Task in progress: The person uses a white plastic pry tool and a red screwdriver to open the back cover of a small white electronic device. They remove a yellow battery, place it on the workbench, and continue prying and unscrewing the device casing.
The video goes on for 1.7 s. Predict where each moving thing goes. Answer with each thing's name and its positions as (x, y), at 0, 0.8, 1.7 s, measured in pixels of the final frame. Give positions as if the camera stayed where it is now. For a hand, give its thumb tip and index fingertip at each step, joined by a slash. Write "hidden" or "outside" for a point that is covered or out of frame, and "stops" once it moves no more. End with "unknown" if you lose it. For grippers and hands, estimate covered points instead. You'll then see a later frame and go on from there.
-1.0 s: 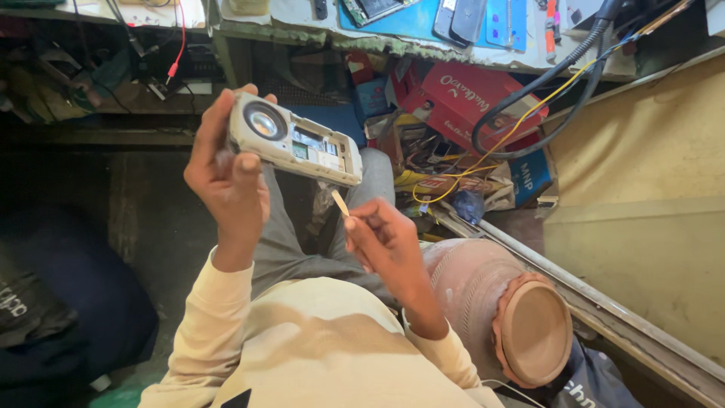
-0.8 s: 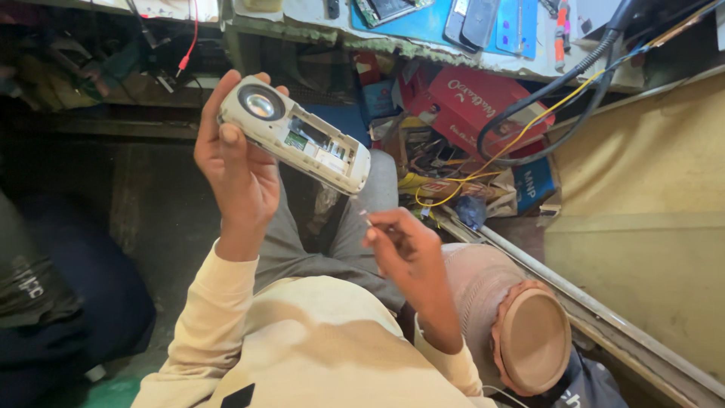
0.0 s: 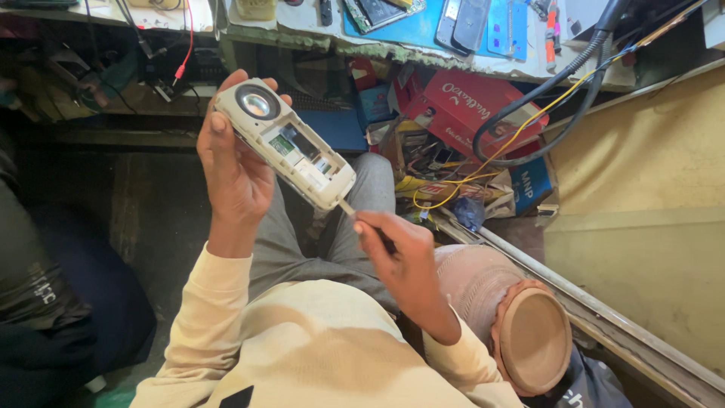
small white electronic device: (285, 143) (320, 162) (322, 148)
thin pry tool: (356, 216) (359, 229) (355, 255)
left hand: (212, 124)/(241, 76) (270, 123)/(297, 96) (276, 102)/(310, 81)
right hand: (361, 227)/(355, 218) (348, 222)/(352, 218) (345, 207)/(333, 215)

